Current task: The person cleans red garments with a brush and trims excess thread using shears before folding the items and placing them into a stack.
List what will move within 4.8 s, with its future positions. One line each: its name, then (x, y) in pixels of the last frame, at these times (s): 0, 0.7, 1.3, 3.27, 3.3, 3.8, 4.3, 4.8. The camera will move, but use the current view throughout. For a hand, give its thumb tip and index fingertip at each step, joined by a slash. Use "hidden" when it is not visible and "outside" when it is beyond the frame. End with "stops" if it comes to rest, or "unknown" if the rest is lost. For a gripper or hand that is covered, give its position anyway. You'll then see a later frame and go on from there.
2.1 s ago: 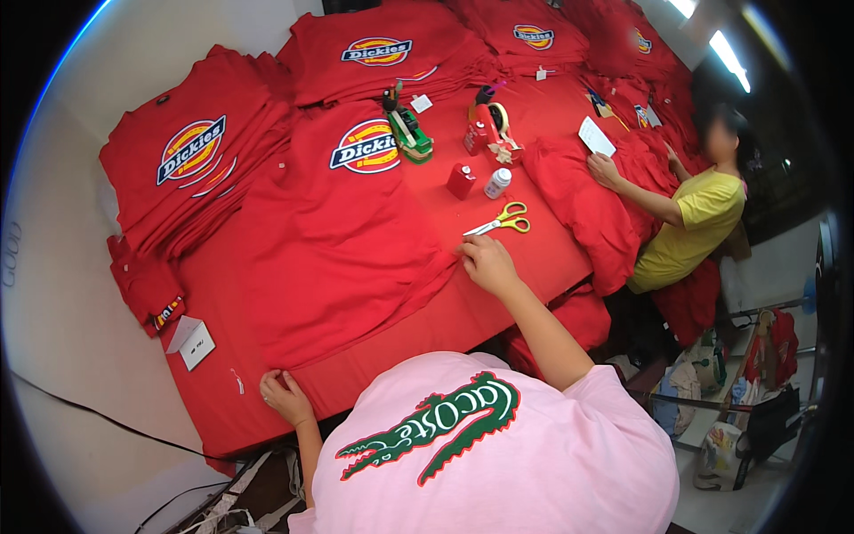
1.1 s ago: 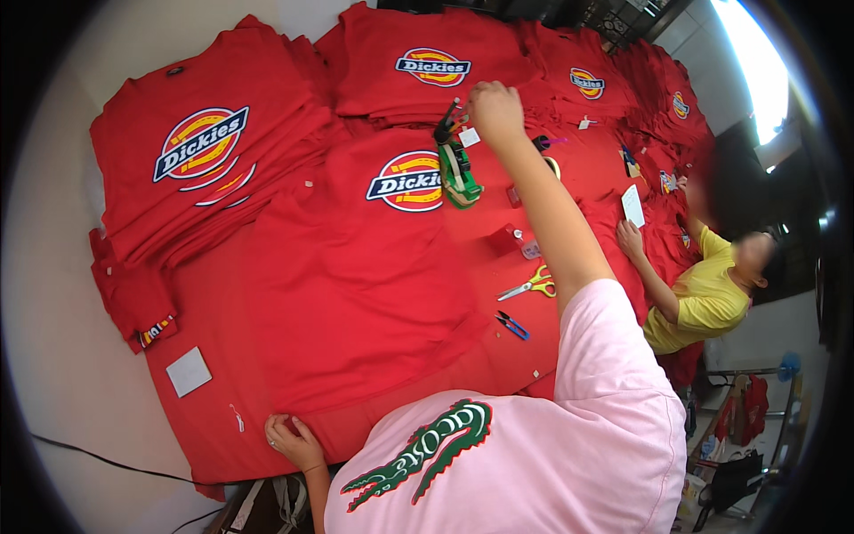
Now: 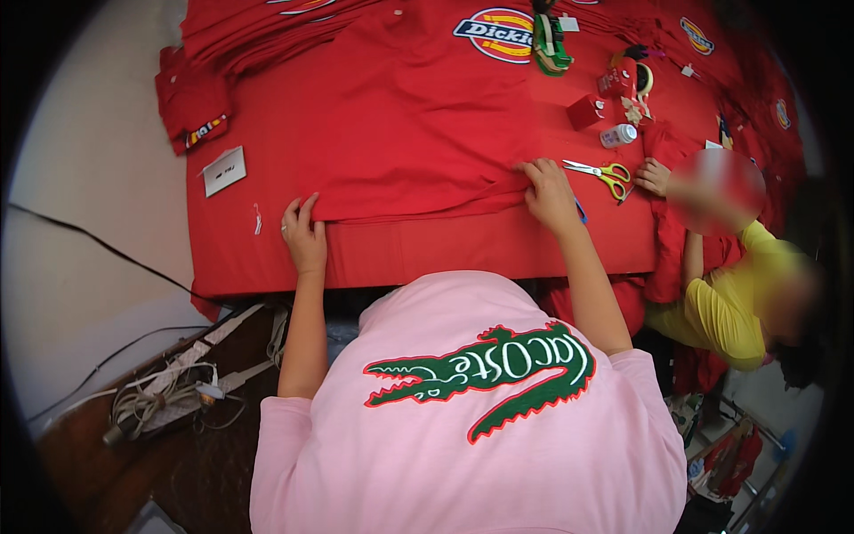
red Dickies tank top: (420, 120) (454, 201) (456, 182) (461, 189) (466, 188) (459, 185) (446, 180) (444, 185)
left hand: (315, 219)/(312, 194) (332, 330)/(332, 311) (415, 243)/(403, 209) (430, 124)/(428, 88) (427, 124)/(425, 88) (419, 111)/(414, 83) (367, 131)/(355, 133) (315, 129)/(319, 145)
right hand: (536, 185)/(521, 167) (584, 321)/(582, 310) (468, 266)/(466, 227) (537, 137)/(538, 142) (556, 147)/(556, 153) (599, 263)/(603, 264) (534, 127)/(543, 115) (544, 66)/(546, 70)

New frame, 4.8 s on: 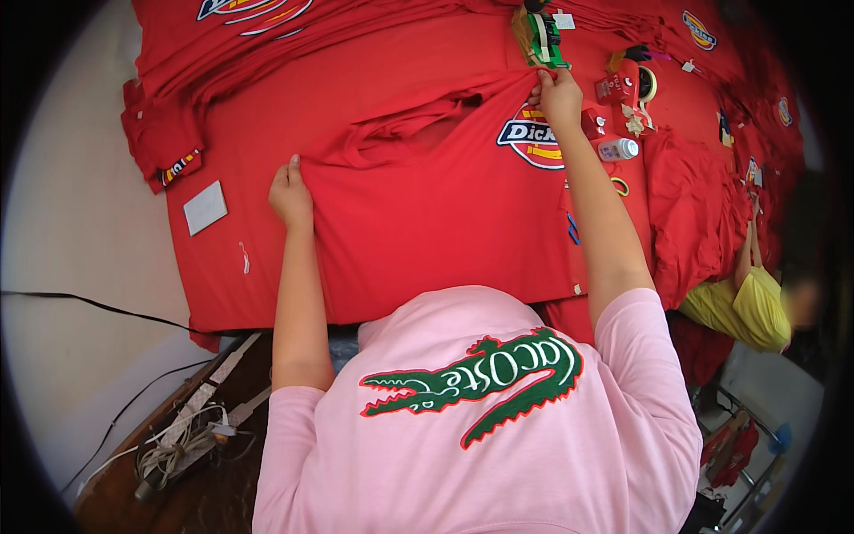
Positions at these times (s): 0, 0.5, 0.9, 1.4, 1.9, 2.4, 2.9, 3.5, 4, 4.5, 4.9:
red Dickies tank top: (434, 200) (430, 199) (439, 201) (427, 212) (435, 217) (421, 155) (418, 151) (417, 114) (480, 256) (430, 181) (433, 198)
left hand: (293, 156)/(299, 171) (328, 173)/(297, 168) (397, 205)/(378, 170) (332, 196)/(290, 183) (290, 160)/(286, 168) (381, 133)/(369, 101) (318, 220)/(291, 215) (495, 214)/(464, 178) unknown
right hand: (539, 71)/(541, 75) (491, 173)/(505, 140) (468, 197)/(480, 158) (499, 183)/(515, 149) (584, 139)/(591, 137) (468, 118)/(480, 82) (501, 209)/(524, 173) (464, 113)/(381, 57) unknown

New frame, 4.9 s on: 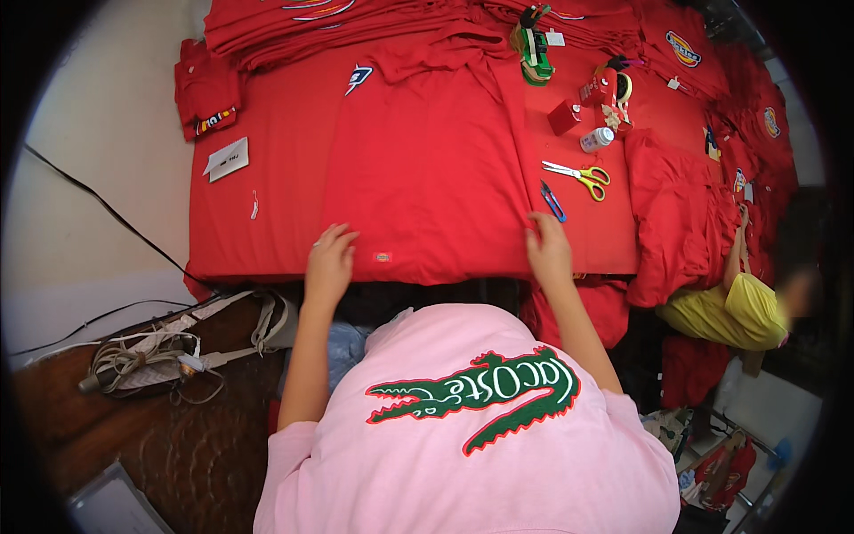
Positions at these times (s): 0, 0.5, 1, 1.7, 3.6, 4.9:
red Dickies tank top: (430, 167) (426, 160) (426, 169) (424, 179) (601, 326) (421, 196)
left hand: (351, 250)/(353, 236) (339, 203)/(317, 177) (329, 169)/(336, 151) (346, 222)/(349, 219) unknown
right hand: (532, 232)/(533, 218) (481, 204)/(498, 170) (468, 147)/(473, 118) (427, 279)/(416, 259) unknown

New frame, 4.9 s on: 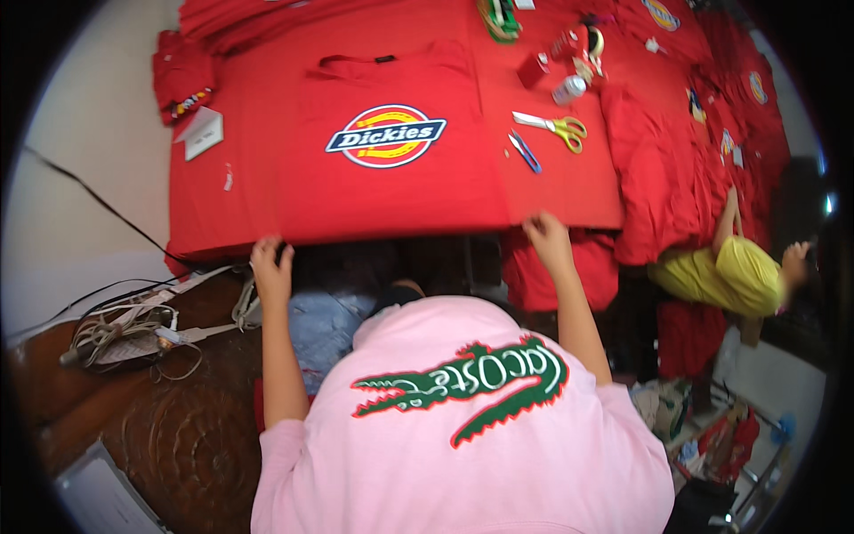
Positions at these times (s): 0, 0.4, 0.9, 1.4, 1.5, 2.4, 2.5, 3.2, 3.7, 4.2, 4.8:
red Dickies tank top: (390, 154) (393, 188) (394, 184) (408, 209) (410, 242) (390, 154) (390, 112) (378, 67) (370, 56) (358, 66) (357, 60)
left hand: (291, 249)/(280, 239) (298, 214)/(287, 208) (336, 152)/(316, 138) (308, 248)/(335, 246) (342, 283)/(356, 281) (182, 159)/(241, 152) (167, 98)/(228, 74) (234, 14)/(277, 4) (234, 9)/outside (387, 69)/(385, 41) (261, 37)/(324, 4)
right hand: (527, 224)/(529, 220) (481, 188)/(489, 182) (465, 150)/(463, 149) (499, 236)/(486, 233) (481, 264)/(474, 265) (626, 134)/(591, 118) (631, 76)/(569, 56) outside outside unknown

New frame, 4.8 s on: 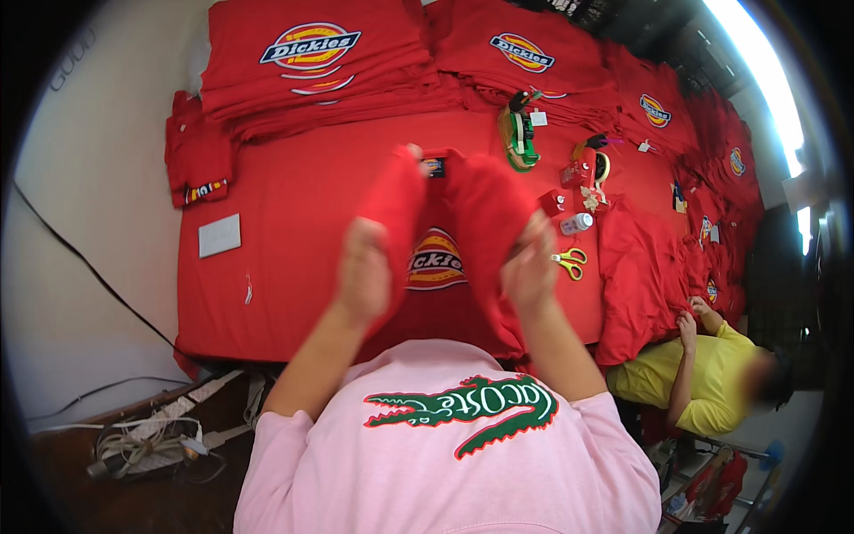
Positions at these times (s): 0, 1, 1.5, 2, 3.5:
red Dickies tank top: (438, 254) (413, 246) (414, 252) (421, 258) (432, 115)
left hand: (346, 211)/(398, 161) (314, 156)/(333, 170) (341, 271)/(344, 265) (331, 308)/(314, 291) (159, 99)/(167, 87)
right hand: (543, 219)/(504, 174) (484, 155)/(478, 161) (488, 275)/(488, 274) (524, 273)/(535, 271) (662, 114)/(656, 90)

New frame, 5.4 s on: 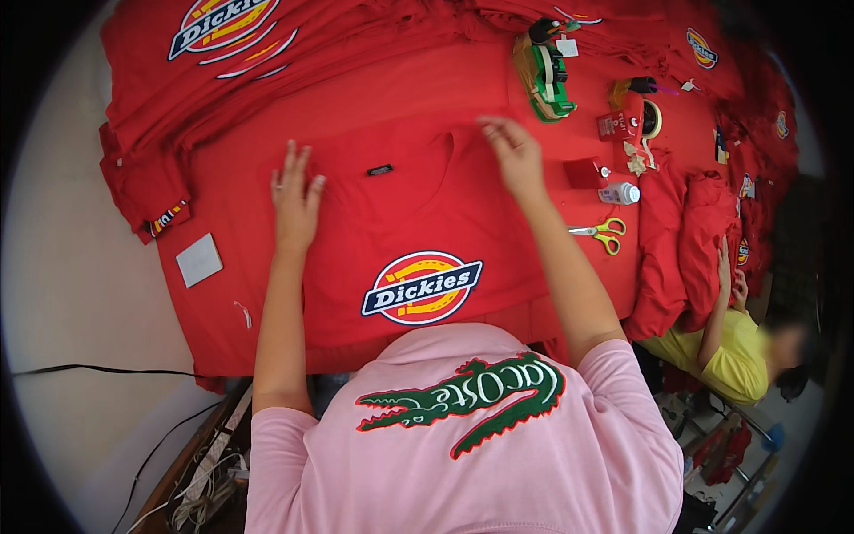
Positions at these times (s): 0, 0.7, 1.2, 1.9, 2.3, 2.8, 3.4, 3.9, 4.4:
red Dickies tank top: (407, 240) (410, 245) (405, 242) (409, 233) (409, 233) (409, 233) (411, 221) (413, 239) (411, 244)
blue thread snips: (566, 268) (566, 268) (566, 268) (566, 268) (566, 268) (566, 268) (576, 251) (468, 199) (487, 203)
left hand: (326, 178)/(308, 149) (291, 179)/(282, 182) (319, 203)/(295, 190) (374, 237)/(343, 208) (316, 183)/(296, 156) (334, 270)/(303, 245) (447, 144)/(462, 126) (447, 185)/(453, 169) (434, 229)/(431, 223)
right hand: (487, 129)/(480, 122) (487, 128)/(500, 127) (466, 159)/(482, 129) (438, 234)/(451, 193) (466, 159)/(470, 125) (500, 244)/(512, 209) (572, 260)/(573, 252) (449, 203)/(459, 191) (464, 210)/(475, 204)

